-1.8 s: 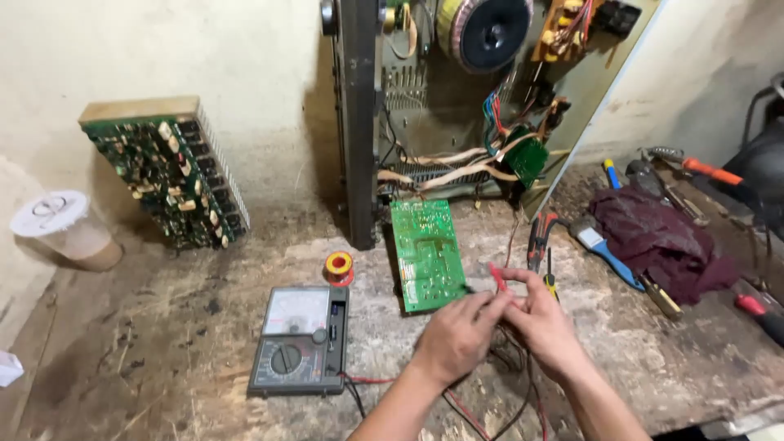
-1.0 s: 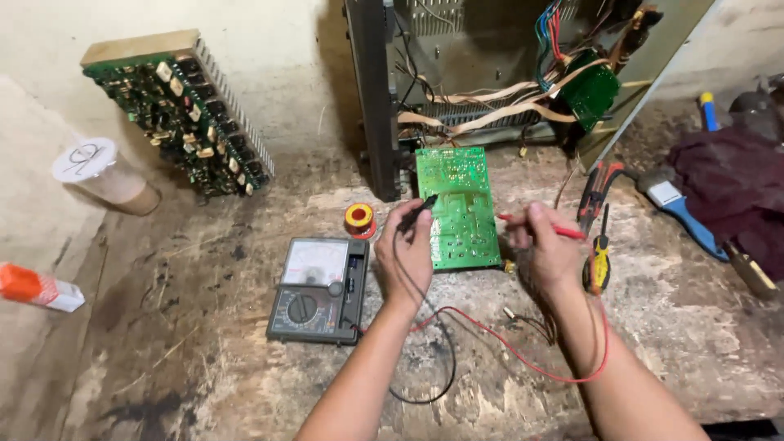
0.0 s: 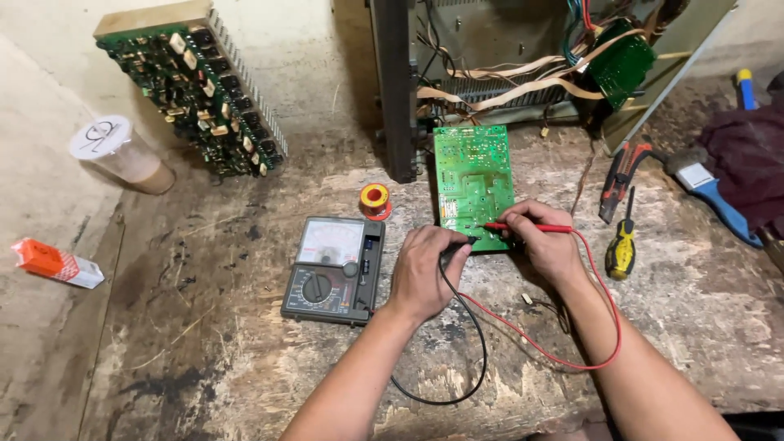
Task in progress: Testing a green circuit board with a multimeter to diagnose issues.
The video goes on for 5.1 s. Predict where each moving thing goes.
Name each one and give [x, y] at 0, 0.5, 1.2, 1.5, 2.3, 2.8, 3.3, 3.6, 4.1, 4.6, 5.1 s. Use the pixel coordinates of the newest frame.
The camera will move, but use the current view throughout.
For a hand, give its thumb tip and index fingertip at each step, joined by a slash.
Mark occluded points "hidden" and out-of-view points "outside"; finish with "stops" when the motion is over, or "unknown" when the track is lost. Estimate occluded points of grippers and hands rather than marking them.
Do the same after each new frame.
red multimeter probe: [529, 227] [530, 225] [565, 197] stops
black multimeter probe: [458, 246] [453, 246] [457, 243] [458, 243] [457, 242] [456, 243] [464, 255] [440, 247] [423, 233] stops
left hand: [467, 251]/[466, 245] [467, 250]/[464, 242] [466, 248]/[464, 245] [467, 248]/[464, 245] [468, 246]/[464, 243] [466, 246]/[464, 243] [476, 259]/[472, 255] [455, 250]/[452, 248] [437, 235]/[435, 235] stops
right hand: [505, 215]/[497, 217] [506, 216]/[502, 221] [536, 194]/[533, 190] [534, 189]/[528, 185] stops

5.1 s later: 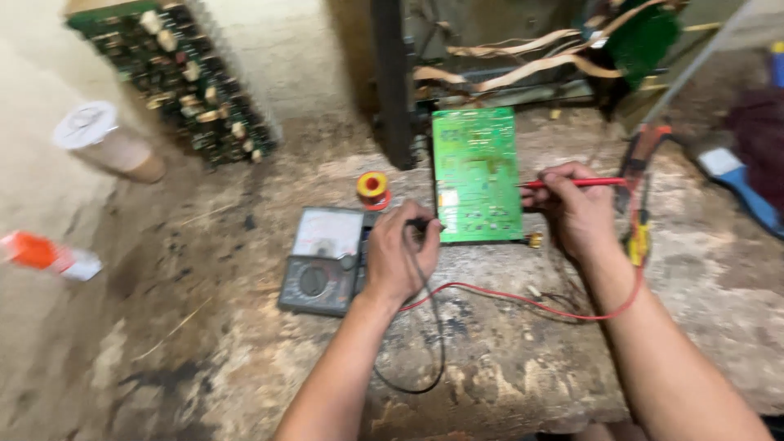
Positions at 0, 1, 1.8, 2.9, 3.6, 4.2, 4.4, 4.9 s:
red multimeter probe: [573, 183] [574, 183] [574, 182] [573, 182] [548, 217] [513, 231] stops
black multimeter probe: [419, 224] [421, 224] [435, 230] stops
left hand: [436, 223]/[434, 222] [436, 224]/[435, 225] [451, 234]/[447, 233] [451, 232]/[449, 234] [449, 233]/[449, 233] [448, 242]/[452, 239] [446, 239]/[448, 231] [445, 237]/[447, 231]
right hand: [544, 175]/[541, 171] [545, 178]/[547, 178] [544, 174]/[539, 170] [544, 173]/[541, 171] [511, 214]/[508, 204] [486, 232]/[482, 226] stops

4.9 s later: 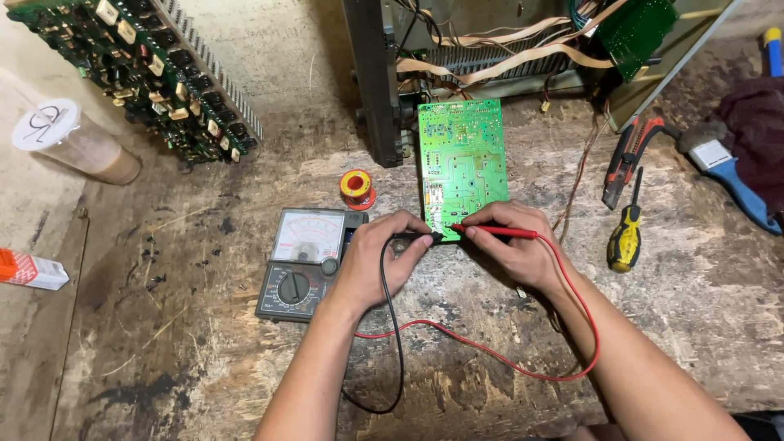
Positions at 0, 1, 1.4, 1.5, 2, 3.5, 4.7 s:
green circuit board: [464, 168] [464, 168] [459, 166] [458, 154] [493, 146] [497, 151] [446, 156]
red multimeter probe: [496, 230] [502, 224] [461, 225] [478, 227] [591, 201] [594, 204] [486, 224]
black multimeter probe: [416, 235] [402, 224] [379, 209] [377, 211] [380, 212] [388, 213] [389, 214]
left hand: [426, 240]/[429, 234] [417, 228]/[420, 222] [391, 211]/[390, 205] [387, 214]/[387, 206] [390, 214]/[389, 206] [399, 217]/[400, 208] [397, 216]/[400, 208]
right hand: [468, 230]/[463, 222] [474, 218]/[469, 213] [431, 244]/[432, 205] [454, 225]/[453, 199] [575, 173]/[560, 180] [577, 168]/[561, 176] [455, 227]/[455, 208]

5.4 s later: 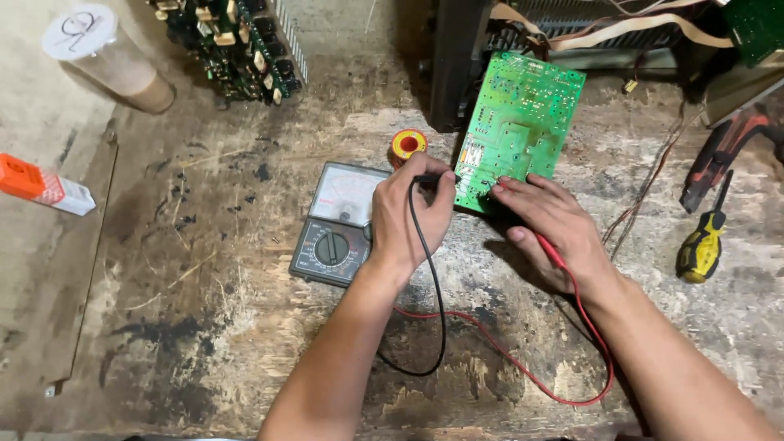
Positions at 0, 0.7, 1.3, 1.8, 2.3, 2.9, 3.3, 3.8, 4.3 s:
red multimeter probe: [535, 233] [532, 224] [542, 225] [539, 221] [529, 218] [533, 223] [534, 224] [560, 222] [554, 221]
right hand: [511, 228]/[494, 193] [509, 224]/[492, 192] [531, 225]/[500, 193] [525, 214]/[519, 189] [506, 222]/[505, 205] [513, 214]/[507, 207] [517, 212]/[508, 208] [541, 204]/[531, 203] [537, 204]/[528, 206]

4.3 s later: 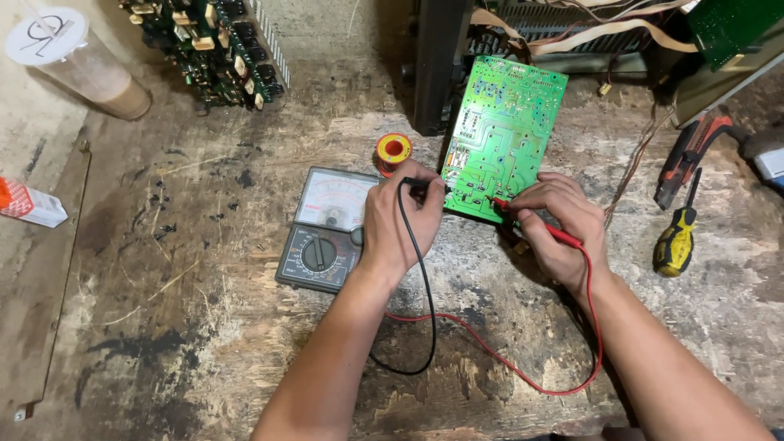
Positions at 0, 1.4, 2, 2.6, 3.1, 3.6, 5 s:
red multimeter probe: [539, 223] [599, 204] [577, 215] [586, 214] [586, 212] [585, 212] [588, 194]
right hand: [521, 206]/[513, 208] [591, 189]/[570, 187] [561, 199]/[546, 207] [574, 194]/[558, 204] [575, 193]/[558, 201] [573, 193]/[557, 201] [594, 171]/[570, 185]

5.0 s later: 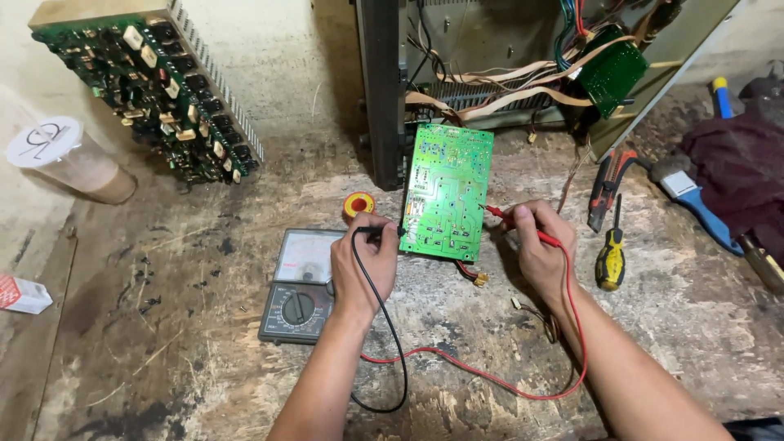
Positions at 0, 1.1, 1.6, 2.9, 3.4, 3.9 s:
red multimeter probe: [524, 227] [511, 243] [519, 230] stops
right hand: [525, 207]/[509, 220] [506, 223]/[496, 239] [516, 215]/[502, 224] stops

